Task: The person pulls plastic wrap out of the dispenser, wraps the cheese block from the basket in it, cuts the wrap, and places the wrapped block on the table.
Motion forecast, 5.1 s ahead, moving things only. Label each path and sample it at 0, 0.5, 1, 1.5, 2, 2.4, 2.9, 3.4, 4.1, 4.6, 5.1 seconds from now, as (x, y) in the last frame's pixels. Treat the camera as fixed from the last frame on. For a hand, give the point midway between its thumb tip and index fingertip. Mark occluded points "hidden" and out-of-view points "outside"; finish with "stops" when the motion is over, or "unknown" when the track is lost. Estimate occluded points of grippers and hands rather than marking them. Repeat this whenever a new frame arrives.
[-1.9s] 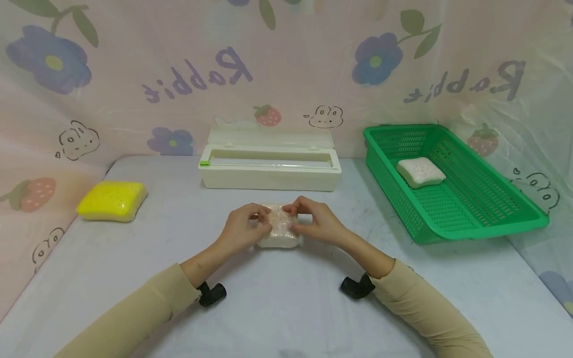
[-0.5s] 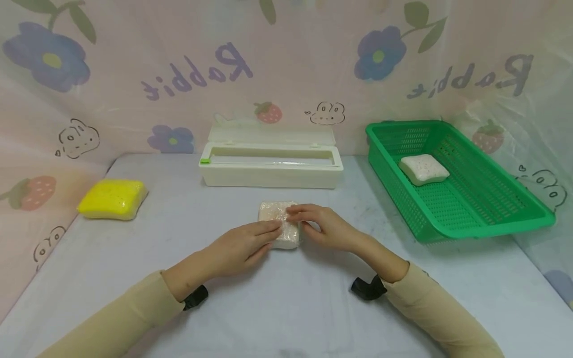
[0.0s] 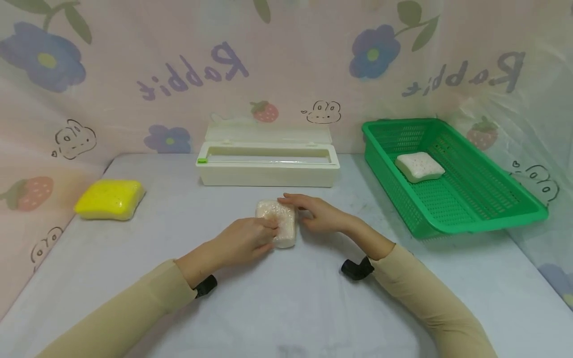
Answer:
white speckled cheese block: (276, 223) (277, 223) (276, 217) (274, 218) (267, 212) (264, 208) (252, 207) (225, 204) (185, 201) (170, 199) (172, 198)
left hand: (275, 243) (277, 243) (274, 225) (262, 207) (245, 194) (246, 200) (236, 209) (210, 206) (167, 202) (151, 200) (159, 195)
right hand: (294, 209) (288, 214) (290, 211) (291, 200) (289, 198) (286, 198) (274, 205) (252, 204) (208, 201) (193, 198) (204, 196)

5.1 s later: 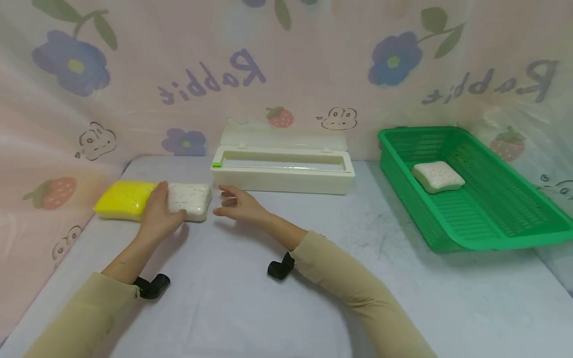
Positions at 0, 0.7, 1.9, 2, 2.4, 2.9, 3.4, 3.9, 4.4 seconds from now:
left hand: (175, 197) (226, 175) (243, 165) (243, 165) (244, 168) (245, 166) (243, 161) stops
right hand: (218, 199) (267, 193) (324, 167) (325, 167) (327, 173) (327, 170) (330, 164) (334, 159) (337, 154)

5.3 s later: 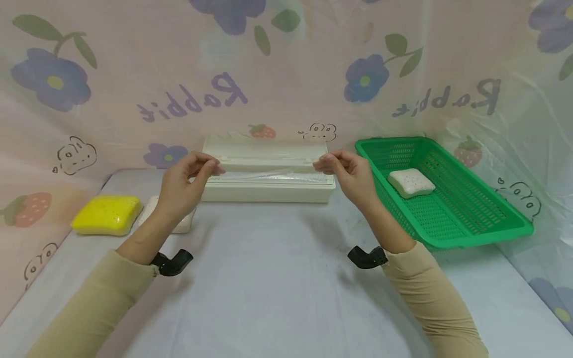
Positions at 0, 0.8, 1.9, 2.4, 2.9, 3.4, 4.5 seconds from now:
clear plastic wrap sheet: (269, 173) (268, 165) (267, 150) (268, 154) (273, 192) (279, 213) (271, 238)
left hand: (217, 163) (207, 149) (183, 125) (162, 142) (194, 185) (216, 213) (226, 261)
right hand: (325, 158) (335, 144) (358, 123) (375, 133) (368, 182) (352, 212) (324, 262)

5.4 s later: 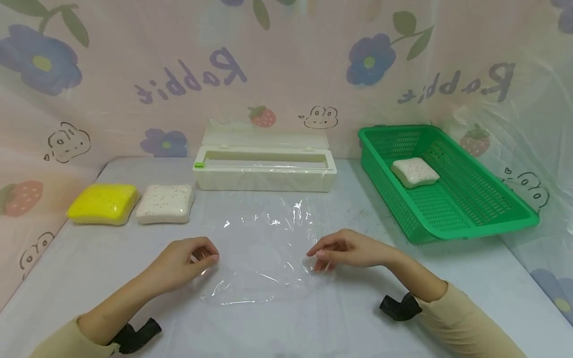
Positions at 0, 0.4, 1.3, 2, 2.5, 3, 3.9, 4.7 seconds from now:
white speckled cheese block with browned underside: (415, 172) (415, 172) (415, 172) (415, 172) (414, 175) (413, 178) (418, 153) (384, 141)
left hand: (219, 261) (201, 260) (210, 267) stops
right hand: (319, 260) (338, 238) (434, 171) (433, 152) unknown

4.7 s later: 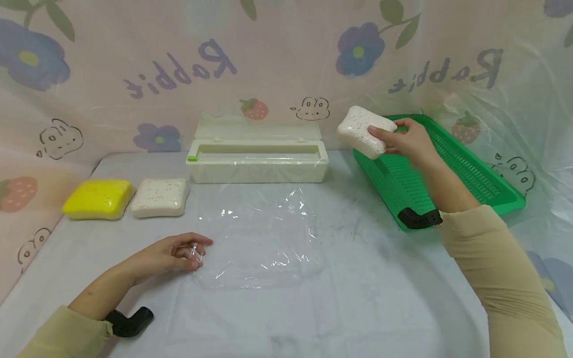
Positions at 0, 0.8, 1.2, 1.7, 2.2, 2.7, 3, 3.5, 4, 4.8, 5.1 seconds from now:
white speckled cheese block with browned underside: (367, 131) (304, 178) (279, 206) (260, 230) (260, 235) stops
clear plastic wrap sheet: (258, 235) (258, 235) (258, 235) (258, 235) (258, 235) (258, 235) (256, 237) (255, 225) stops
left hand: (205, 256) (209, 249) (208, 243) (207, 244) (209, 247) (202, 272) (197, 284) (190, 268) (195, 246) (202, 233) (231, 240)
right hand: (387, 125) (320, 173) (292, 200) (272, 221) (273, 226) (304, 255) (318, 281) (324, 260) (325, 246) (311, 230) (294, 244)

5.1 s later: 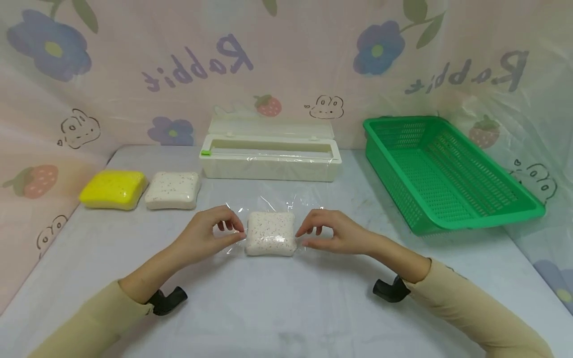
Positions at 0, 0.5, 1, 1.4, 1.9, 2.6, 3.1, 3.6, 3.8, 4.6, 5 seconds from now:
white speckled cheese block with browned underside: (270, 233) (271, 233) (272, 232) (271, 222) (271, 204) (272, 193) stops
clear plastic wrap sheet: (269, 220) (269, 220) (270, 219) (271, 212) (271, 199) (272, 191) (271, 191) (271, 191) (271, 191) (271, 189) (270, 185)
left hand: (243, 236) (258, 253) (257, 250) (259, 228) (258, 199) (250, 185) (228, 191) (221, 188) (221, 188) (211, 182) (209, 163)
right hand: (305, 243) (290, 254) (289, 248) (291, 226) (296, 198) (295, 188) (312, 189) (321, 192) (321, 192) (330, 181) (327, 165)

